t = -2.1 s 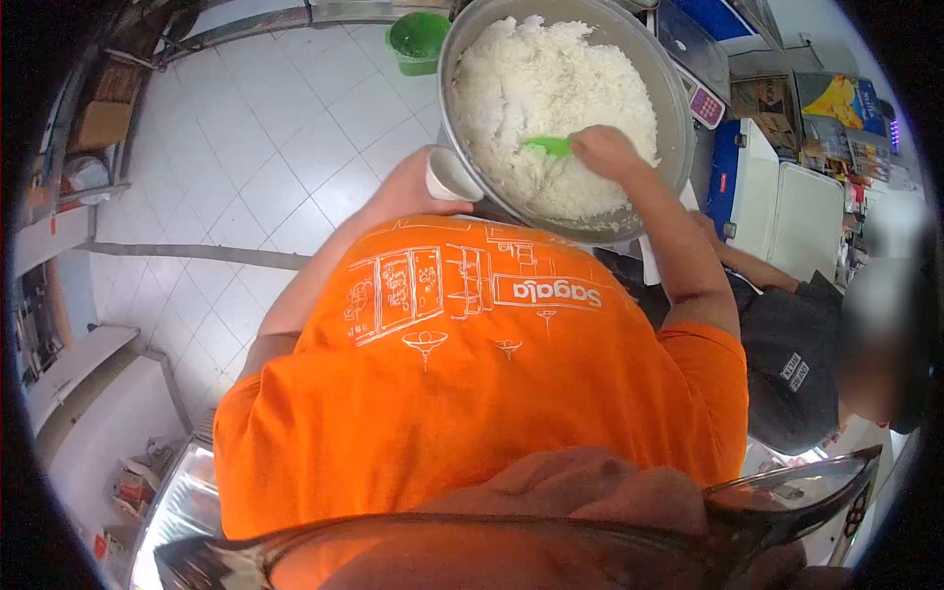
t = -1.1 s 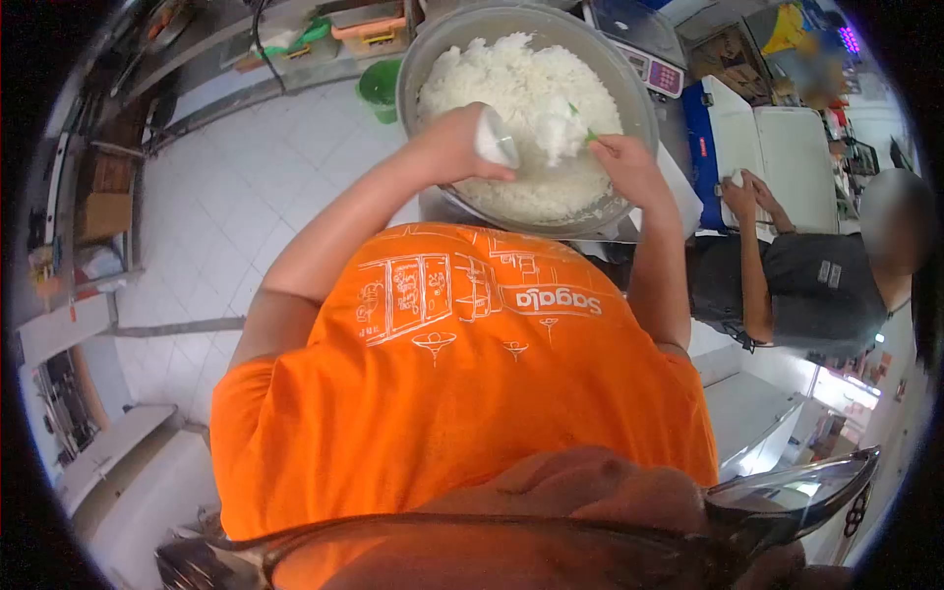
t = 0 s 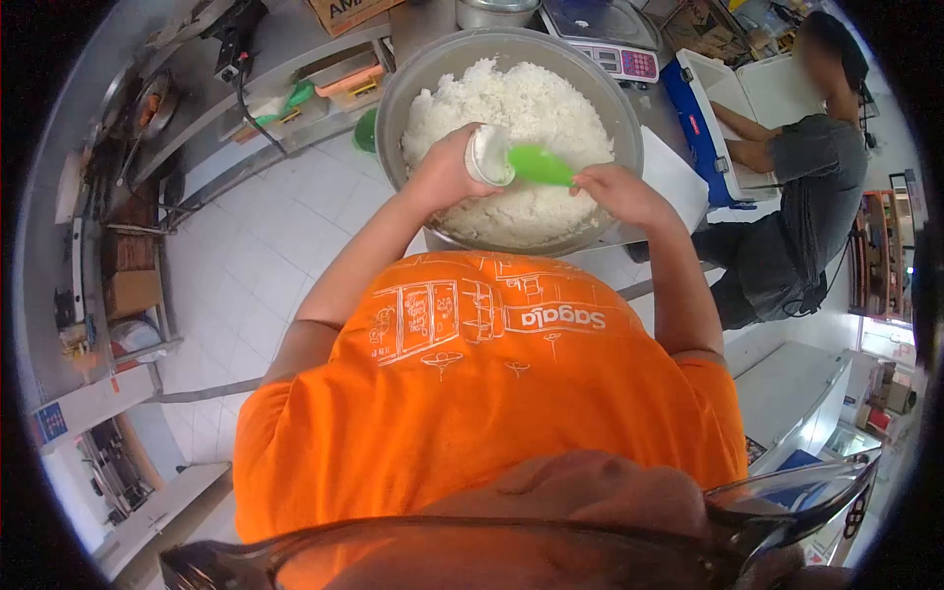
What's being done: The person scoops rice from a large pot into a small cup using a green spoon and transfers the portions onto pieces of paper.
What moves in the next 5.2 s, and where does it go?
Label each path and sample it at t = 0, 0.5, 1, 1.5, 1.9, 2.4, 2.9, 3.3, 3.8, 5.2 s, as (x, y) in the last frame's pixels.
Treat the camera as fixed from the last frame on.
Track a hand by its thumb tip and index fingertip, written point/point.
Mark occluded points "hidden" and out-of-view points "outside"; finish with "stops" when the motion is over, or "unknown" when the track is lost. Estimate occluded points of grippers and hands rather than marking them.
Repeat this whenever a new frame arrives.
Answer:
small white cup: (490, 155) (486, 153) (494, 166) (462, 150) (460, 135) (457, 142) (489, 145) (489, 166) (488, 158) (672, 197)
green plastic rice spoon: (544, 167) (505, 161) (504, 159) (522, 159) (501, 200) (522, 216) (528, 133) (507, 169) (497, 152) (535, 177)
left hand: (503, 187)/(491, 133) (502, 188)/(492, 136) (511, 199)/(500, 147) (473, 178)/(456, 133) (464, 164)/(455, 110) (467, 173)/(447, 118) (504, 172)/(467, 123) (504, 194)/(488, 140) (495, 186)/(476, 132) (476, 192)/(462, 151)
right hand: (575, 176)/(578, 192) (530, 181)/(534, 196) (540, 174)/(542, 186) (547, 174)/(554, 182) (529, 199)/(534, 197) (552, 212)/(556, 212) (561, 173)/(560, 154) (539, 192)/(543, 204) (529, 180)/(527, 200) (647, 190)/(665, 174)

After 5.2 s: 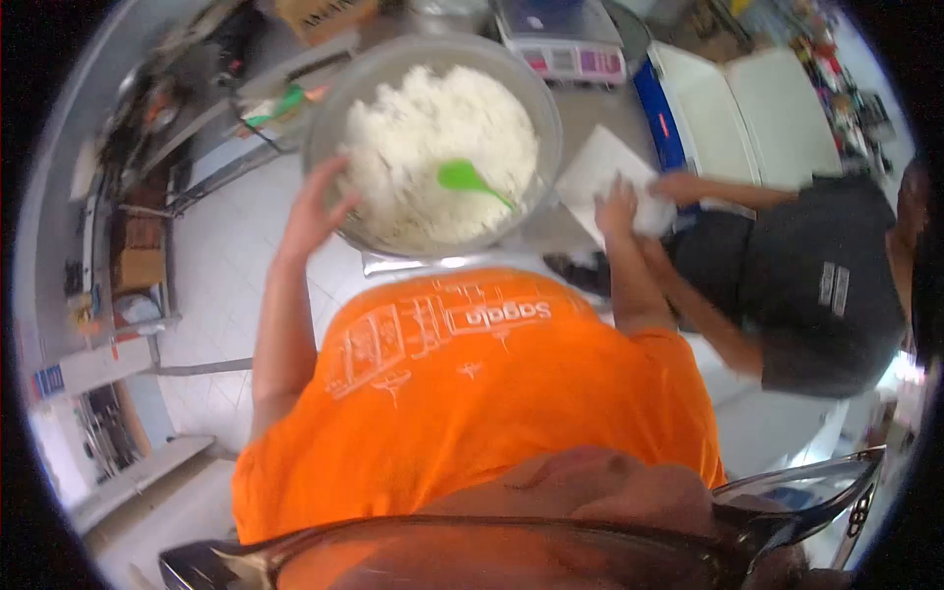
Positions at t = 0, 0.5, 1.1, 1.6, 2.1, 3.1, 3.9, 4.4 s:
small white cup: (627, 202) (563, 184) (412, 158) (254, 223) (339, 243) (343, 247) (334, 236) (332, 239)
green plastic rice spoon: (468, 180) (468, 180) (467, 182) (467, 183) (490, 158) (475, 127) (508, 123) (506, 121)
left hand: (356, 197)/(345, 162) (374, 413)/(365, 413) (341, 245)/(309, 173) (270, 241)/(233, 198) (346, 267)/(336, 228) (355, 265)/(337, 228) (347, 256)/(334, 221) (343, 263)/(334, 221)
right hand: (598, 194)/(620, 177) (652, 137)/(655, 137) (424, 146)/(403, 141) (475, 193)/(483, 192) (499, 153)/(503, 152) (467, 130)/(475, 130) (502, 136)/(507, 135) (495, 131)/(503, 132)

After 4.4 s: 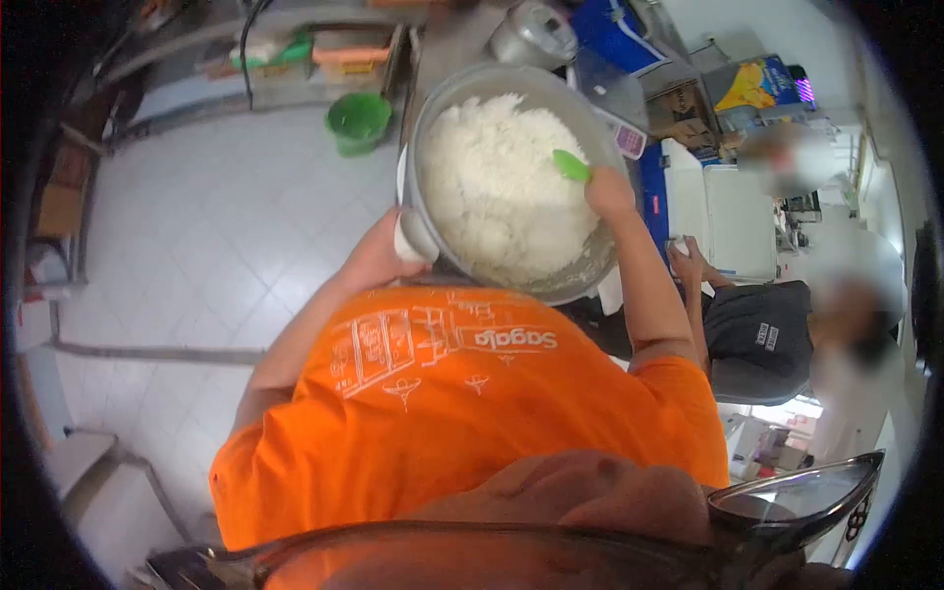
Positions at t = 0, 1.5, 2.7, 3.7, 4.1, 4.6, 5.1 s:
small white cup: (415, 236) (415, 264) (413, 259) (511, 221) (507, 215) (494, 228) (458, 216)
green plastic rice spoon: (572, 167) (574, 192) (505, 263) (503, 187) (561, 192) (487, 221) (508, 235)
left hand: (429, 268)/(417, 214) (421, 292)/(416, 237) (430, 285)/(412, 236) (521, 261)/(498, 198) (522, 257)/(497, 184) (496, 260)/(503, 200) (457, 245)/(462, 189)
right hand: (585, 180)/(584, 181) (595, 217)/(599, 215) (512, 273)/(514, 272) (552, 219)/(552, 218) (600, 256)/(583, 249) (538, 270)/(530, 272) (545, 255)/(546, 256)

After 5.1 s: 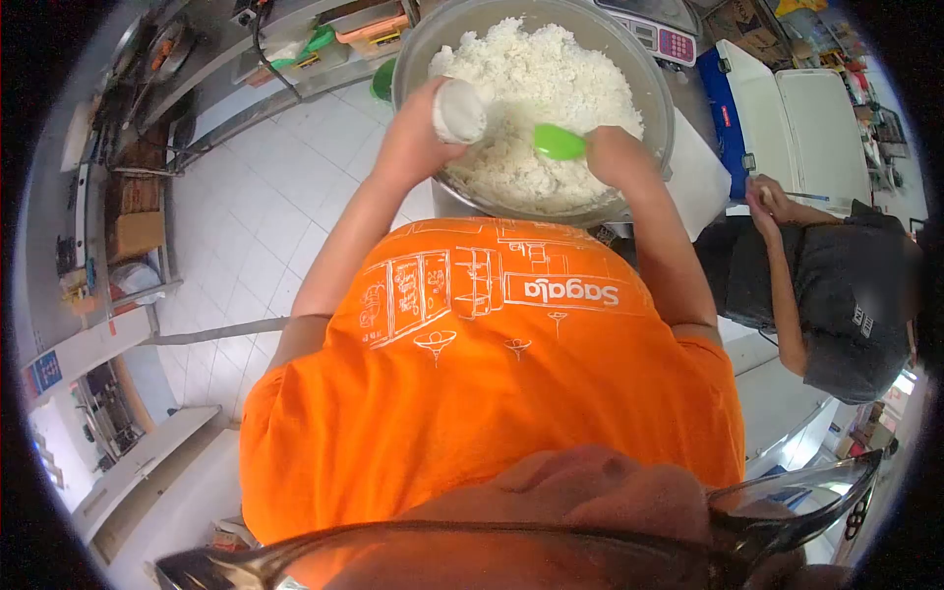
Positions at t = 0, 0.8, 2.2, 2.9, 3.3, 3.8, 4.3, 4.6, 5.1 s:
small white cup: (459, 112) (484, 115) (494, 114) (481, 111) (648, 158) (696, 177) (689, 177) (695, 173) (708, 177)
green plastic rice spoon: (561, 143) (553, 103) (530, 103) (563, 134) (515, 146) stops
left hand: (466, 141)/(454, 86) (498, 145)/(471, 84) (502, 144)/(489, 90) (500, 144)/(470, 81) (573, 171)/(574, 89) (381, 315)/(369, 302) (420, 355)/(408, 345) (413, 332)/(400, 321) (323, 222)/(314, 199)
right hand: (586, 149)/(591, 151) (581, 129)/(576, 112) (552, 135)/(546, 152) (586, 132)/(588, 127) (673, 157)/(651, 133) (688, 162)/(693, 158) (703, 162)/(711, 152) (703, 154)/(713, 148) (715, 169)/(725, 163)

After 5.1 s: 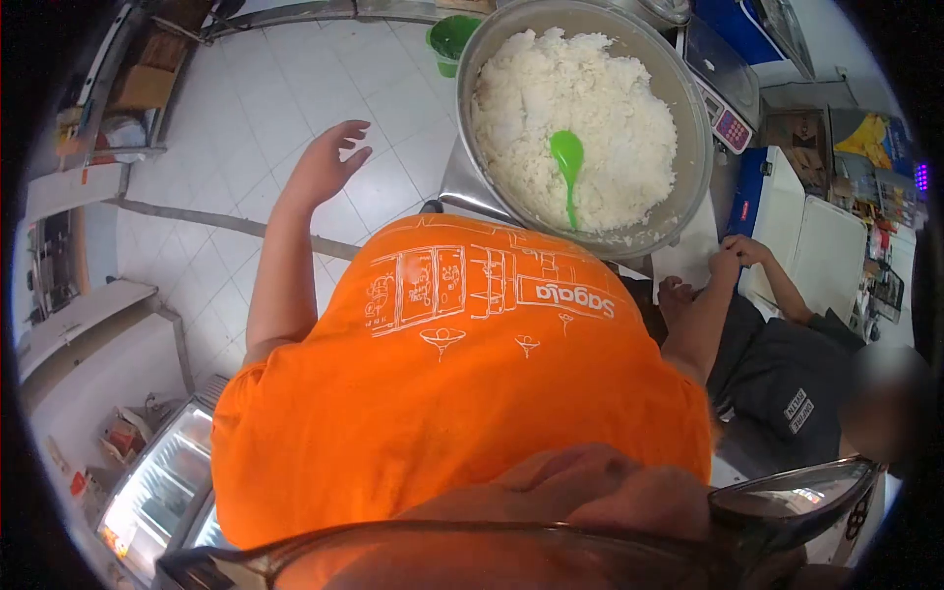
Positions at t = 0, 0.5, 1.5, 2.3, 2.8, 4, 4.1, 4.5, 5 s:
small white cup: (711, 260) (532, 126) (460, 151) (456, 155) (457, 149) (565, 116) (565, 117) (549, 124) (543, 120)
green plastic rice spoon: (568, 159) (579, 168) (600, 187) (604, 169) (572, 186) (644, 117) (597, 127) (608, 146) (572, 135)
left hand: (367, 152)/(365, 125) (525, 175)/(541, 85) (467, 180)/(466, 132) (463, 186)/(464, 130) (465, 180)/(463, 127) (563, 150)/(560, 91) (569, 158)/(569, 97) (550, 154)/(559, 101) (536, 148)/(555, 92)
right hand: (720, 257)/(731, 256) (555, 157)/(531, 157) (616, 194)/(620, 198) (613, 167)/(616, 170) (572, 196)/(574, 194) (668, 167)/(664, 156) (617, 168)/(615, 162) (628, 184)/(618, 190) (601, 165)/(601, 173)

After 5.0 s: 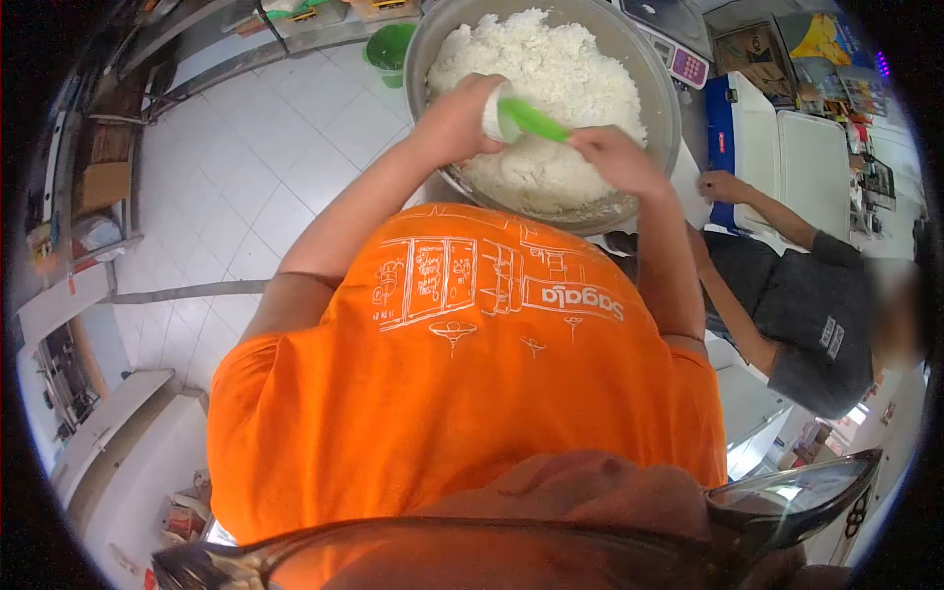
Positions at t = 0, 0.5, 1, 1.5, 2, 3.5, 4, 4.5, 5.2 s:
small white cup: (501, 114) (421, 97) (443, 93) (434, 100) (499, 99) (546, 132) (661, 181) (696, 136) (578, 100)
green plastic rice spoon: (534, 119) (522, 166) (529, 155) (514, 172) (524, 91) hidden (494, 148) stops
left hand: (502, 144)/(505, 83) (441, 129)/(414, 65) (461, 130)/(438, 61) (453, 136)/(431, 66) (517, 136)/(493, 71) (533, 184)/(547, 83) (308, 342)/(414, 141) outside/(680, 465) (113, 452)/(109, 294)
right hand: (572, 142)/(573, 150) (549, 170)/(548, 169) (556, 163)/(550, 158) (541, 182)/(534, 174) (555, 138)/(557, 115) (584, 109)/(539, 95) (647, 177)/(656, 162) (689, 181)/(682, 164) (606, 111)/(603, 88)

